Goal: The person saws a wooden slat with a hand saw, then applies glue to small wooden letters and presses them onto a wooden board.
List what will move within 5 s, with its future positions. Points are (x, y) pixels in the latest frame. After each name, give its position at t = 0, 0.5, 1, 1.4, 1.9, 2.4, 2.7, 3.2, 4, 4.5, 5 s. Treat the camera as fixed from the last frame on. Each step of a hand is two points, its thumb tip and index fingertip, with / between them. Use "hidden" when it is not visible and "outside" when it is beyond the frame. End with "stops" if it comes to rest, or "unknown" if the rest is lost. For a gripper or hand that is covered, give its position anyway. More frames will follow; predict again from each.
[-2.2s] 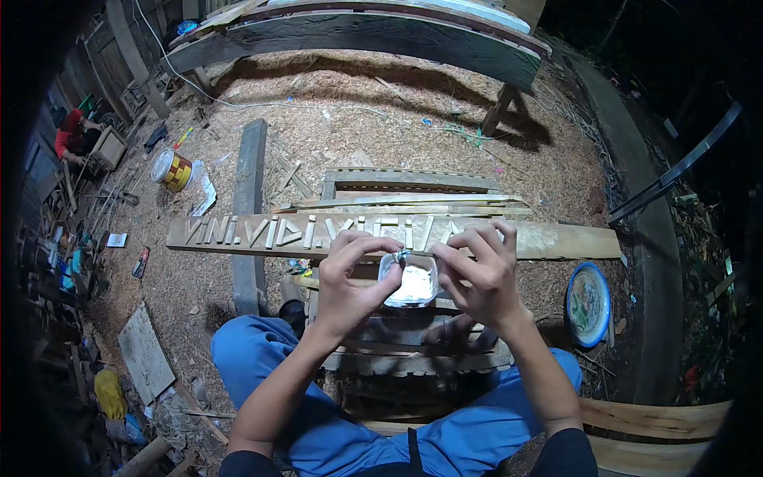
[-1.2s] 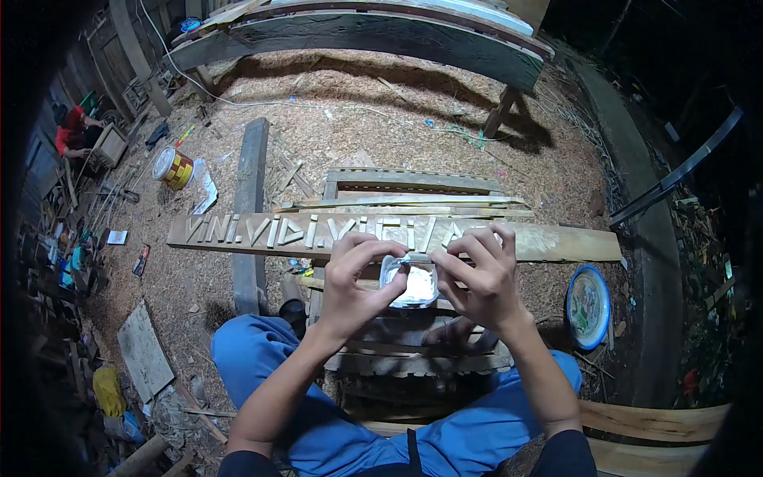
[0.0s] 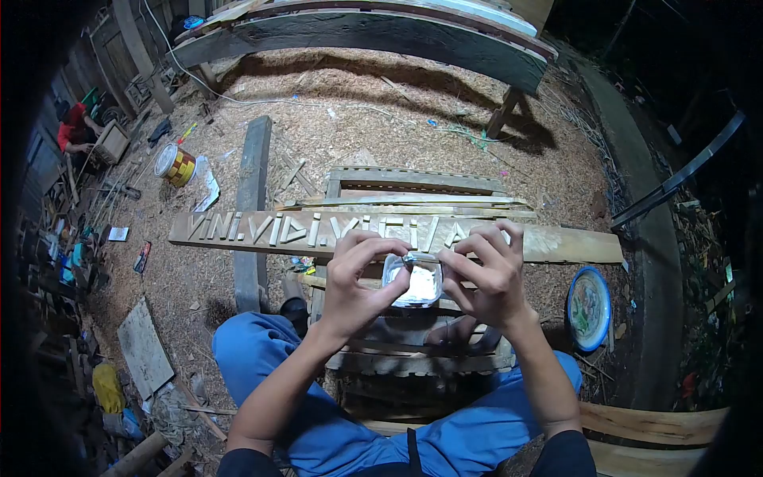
small square wooden piece: (409, 259) (410, 259) (408, 259) (406, 258) (409, 259) (408, 257) (406, 257) (405, 255) (394, 248) (394, 246) (385, 237)
thin dark glue applicator stick: (424, 259) (425, 257) (427, 260) (426, 257) (427, 260) (428, 260) (428, 259) (430, 257) (435, 247) (452, 225) (421, 251)
left hand: (401, 267)/(402, 250) (399, 265)/(402, 251) (398, 267)/(401, 248) (398, 266)/(400, 248) (397, 264)/(401, 247) (399, 267)/(401, 246) (399, 265)/(400, 248) (400, 265)/(401, 247) (393, 256)/(387, 237) (392, 253)/(387, 235) (383, 245)/(377, 226)
right hand: (449, 271)/(443, 254) (450, 272)/(443, 254) (449, 274)/(440, 257) (453, 270)/(447, 254) (449, 275)/(442, 257) (450, 275)/(443, 258) (450, 275)/(444, 259) (456, 271)/(450, 254) (456, 261)/(452, 246) (450, 240)/(453, 227) (428, 257)/(429, 246)

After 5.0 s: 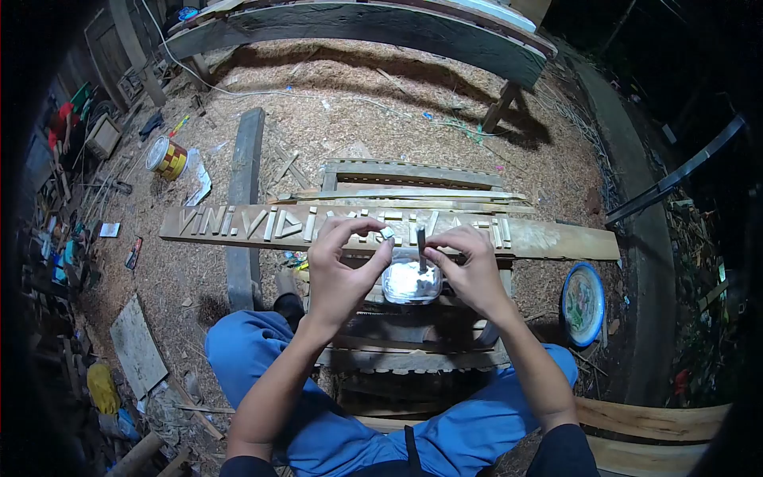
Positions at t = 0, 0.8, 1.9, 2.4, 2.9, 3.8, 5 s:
small square wooden piece: (387, 233) (379, 234) (431, 263) stops
thin dark glue applicator stick: (422, 247) (394, 284) hidden (412, 290) stops
left hand: (385, 241)/(379, 221) (378, 244)/(369, 226) (428, 273)/(427, 250) (420, 272)/(422, 252) stops
right hand: (429, 253)/(430, 242) (417, 277)/(396, 269) (441, 273)/(435, 252) (436, 270)/(430, 251) (435, 269)/(431, 253) (434, 270)/(429, 247) (430, 269)/(421, 252)

